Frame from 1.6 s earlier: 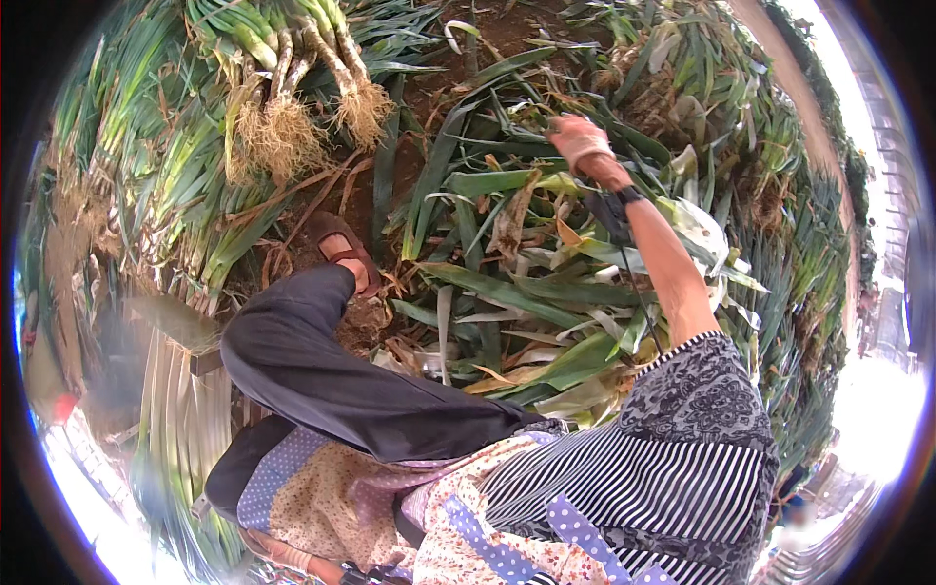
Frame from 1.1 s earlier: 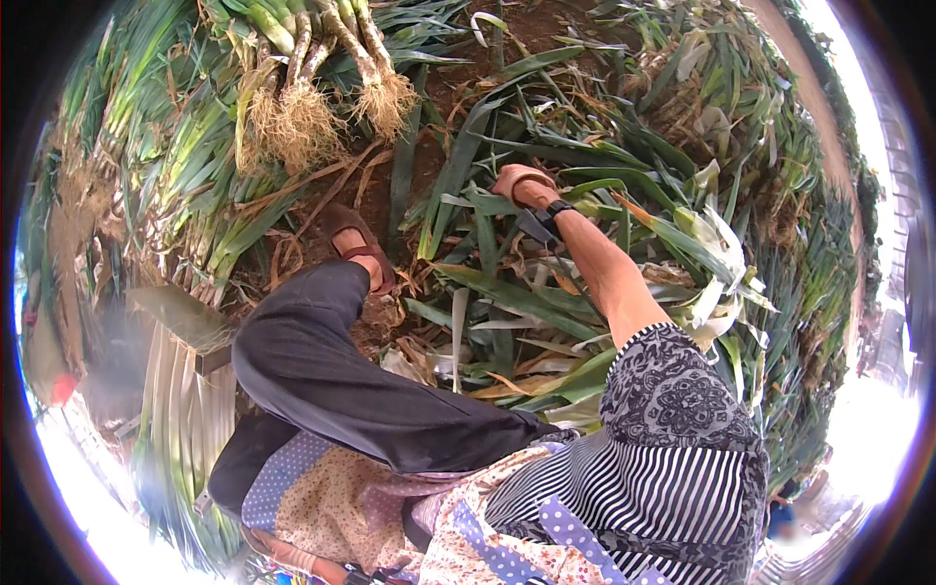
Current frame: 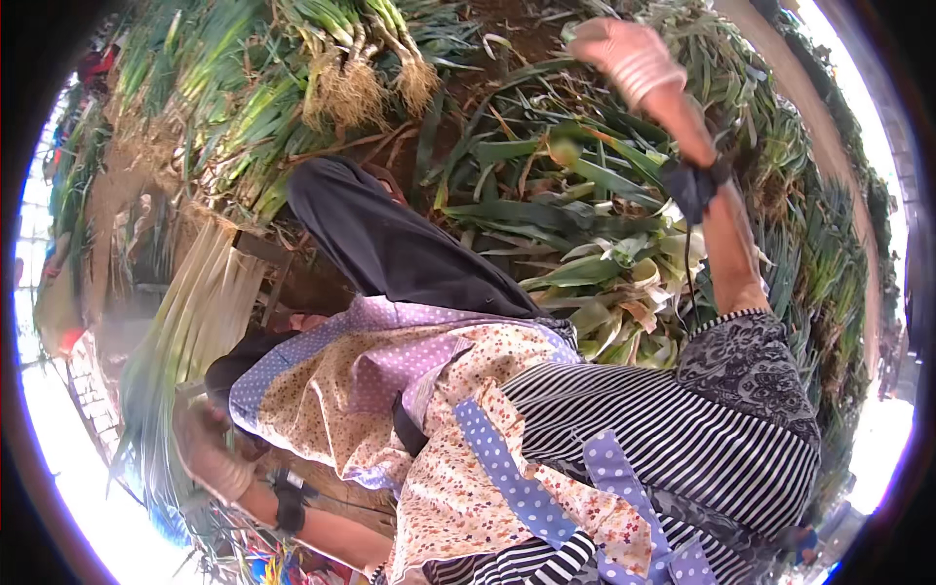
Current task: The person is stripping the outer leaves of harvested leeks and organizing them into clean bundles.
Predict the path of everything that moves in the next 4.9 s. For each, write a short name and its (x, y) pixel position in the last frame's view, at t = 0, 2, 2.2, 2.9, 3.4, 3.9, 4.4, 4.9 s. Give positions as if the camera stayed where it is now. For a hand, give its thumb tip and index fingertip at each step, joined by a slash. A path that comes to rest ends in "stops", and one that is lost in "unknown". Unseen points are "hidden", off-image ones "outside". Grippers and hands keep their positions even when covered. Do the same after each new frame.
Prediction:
leek with long white stalk: (389, 20) (389, 20) (389, 20) (389, 20) (389, 20) (389, 20) (384, 2) outside
heap of loose leek leaves: (585, 219) (585, 219) (585, 219) (585, 219) (571, 155) (518, 46) stops
left hand: (200, 407)/(187, 397) (278, 506)/(260, 507) (262, 468)/(242, 463) (256, 419)/(233, 436) (257, 183)/(261, 180) (365, 39)/(375, 73) (330, 67)/(349, 83) (344, 67)/(355, 76)
right hand: (617, 35)/(620, 27) (485, 166)/(472, 162) (464, 205)/(463, 203) (421, 191)/(413, 180) (586, 162)/(591, 160) (549, 81)/(547, 78) (402, 68)/(414, 67) (398, 54)/(408, 55)

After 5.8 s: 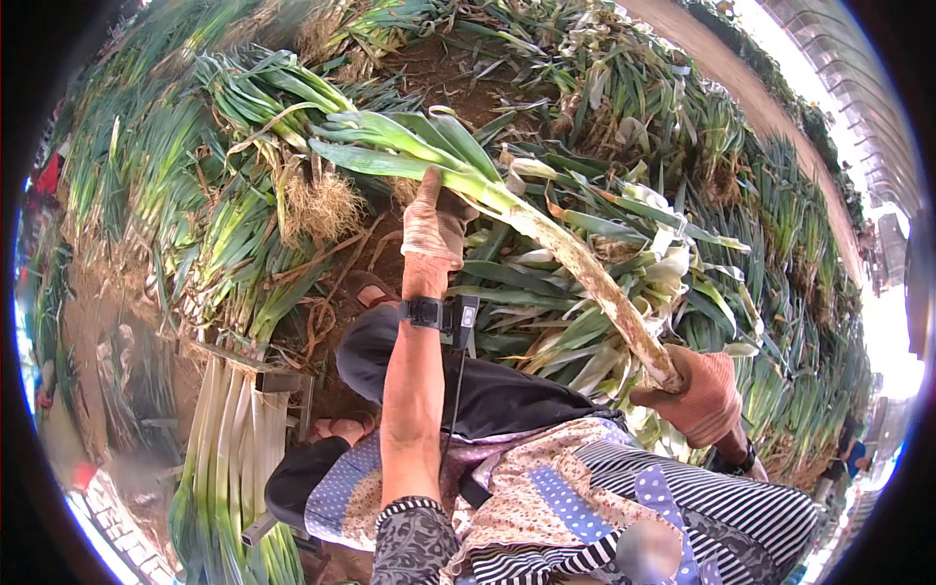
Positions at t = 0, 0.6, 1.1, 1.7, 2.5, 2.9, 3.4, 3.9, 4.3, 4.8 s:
leek with long white stalk: (500, 202) (412, 170) (317, 183) (327, 234) (312, 278) (332, 237) (285, 242) (297, 288) (313, 277) (281, 264)
left hand: (434, 168)/(449, 167) (402, 169)/(403, 162) (302, 216)/(315, 219) (287, 212)/(311, 203) (242, 255)/(279, 226) (283, 209)/(290, 206) (298, 199)/(286, 204) (225, 264)/(252, 246) (212, 287)/(243, 245) (223, 266)/(264, 224)
right hand: (636, 397)/(657, 359) (520, 281)/(525, 269) (438, 263)/(449, 245) (469, 265)/(468, 225) (602, 265)/(608, 264) (485, 215)/(485, 177) (382, 247)/(355, 219) (583, 320)/(575, 312) (571, 263)/(569, 251) (380, 287)/(378, 238)

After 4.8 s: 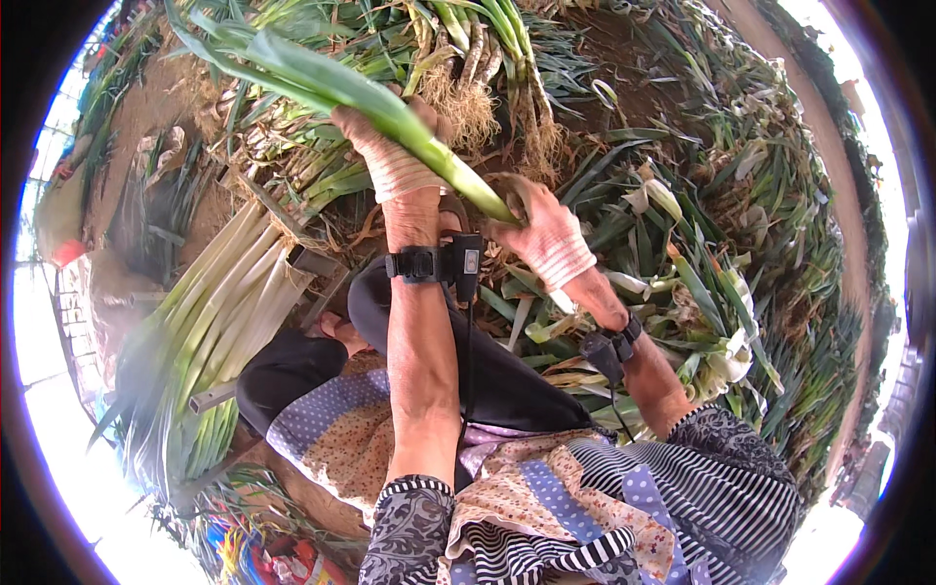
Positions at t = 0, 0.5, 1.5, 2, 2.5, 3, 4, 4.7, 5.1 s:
leek with long white stalk: (436, 158) (484, 128) (439, 155) (442, 150) (442, 179) (440, 197) (467, 199) (467, 157) (459, 144)
left hand: (325, 115)/(396, 95) (449, 96)/(440, 88) (369, 96)/(421, 93) (397, 99)/(440, 101) (323, 126)/(400, 108) (296, 135)/(383, 108) (324, 120)/(396, 115) (390, 86)/(413, 95) (425, 84)/(417, 94)
right hand: (485, 230)/(507, 177) (525, 212)/(530, 199) (526, 203)/(519, 178) (532, 173)/(535, 144) (491, 214)/(486, 206) (651, 308)/(644, 307) (558, 284)/(548, 271) (597, 235)/(617, 203) (504, 178)/(514, 121)

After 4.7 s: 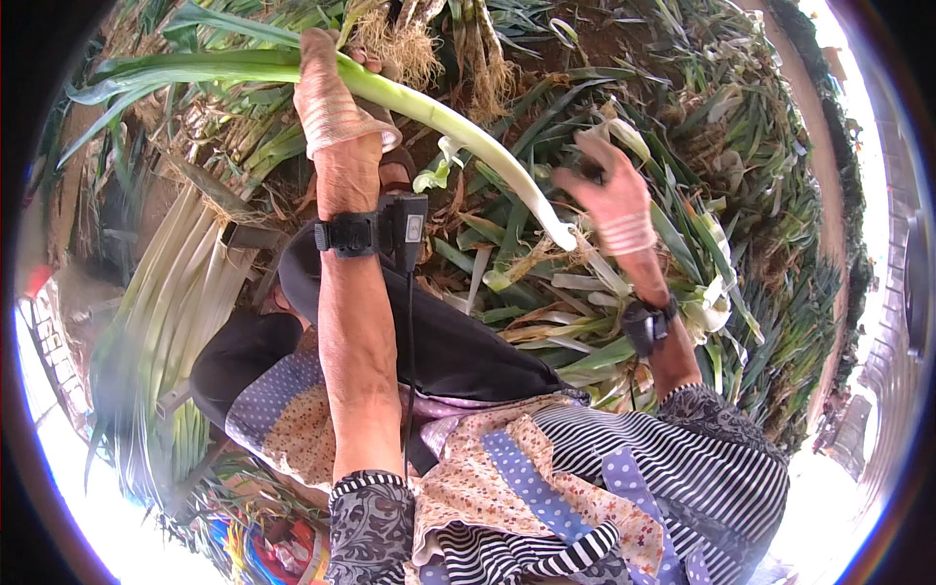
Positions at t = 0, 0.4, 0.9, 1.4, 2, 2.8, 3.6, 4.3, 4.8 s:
leek with long white stalk: (398, 99) (390, 87) (384, 91) (392, 85) (387, 95) (369, 118) (385, 143) (396, 152) (382, 148)
left hand: (305, 33)/(335, 39) (346, 26)/(340, 39) (337, 31)/(334, 45) (350, 26)/(342, 38) (299, 38)/(307, 53) (215, 104)/(304, 42) (225, 87)/(313, 62) (214, 70)/(315, 51) (206, 79)/(306, 55)
right hand: (556, 178)/(578, 143) (446, 121)/(454, 57) (469, 196)/(448, 150) (453, 134)/(454, 88) (524, 285)/(513, 271) (517, 185)/(540, 147) (492, 186)/(468, 141) (507, 215)/(515, 210) (551, 254)/(561, 244)

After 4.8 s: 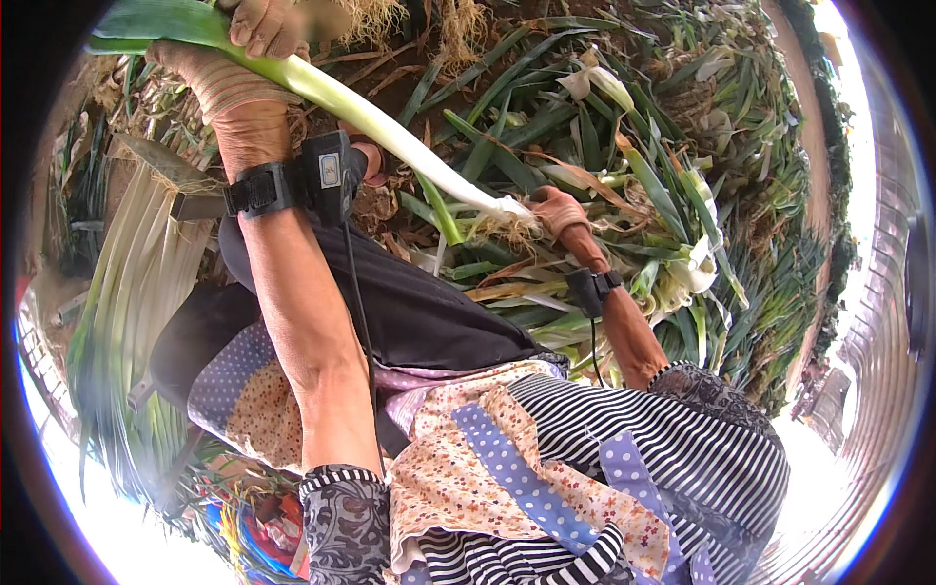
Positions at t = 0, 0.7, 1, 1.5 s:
leek with long white stalk: (325, 92) (319, 86) (339, 92) (325, 71)
left hand: (137, 49)/(234, 1) outside/(249, 13) (249, 3)/(263, 19) (206, 13)/(216, 25)
right hand: (524, 206)/(535, 195) (484, 223)/(487, 204) (526, 226)/(512, 214) (653, 262)/(662, 241)

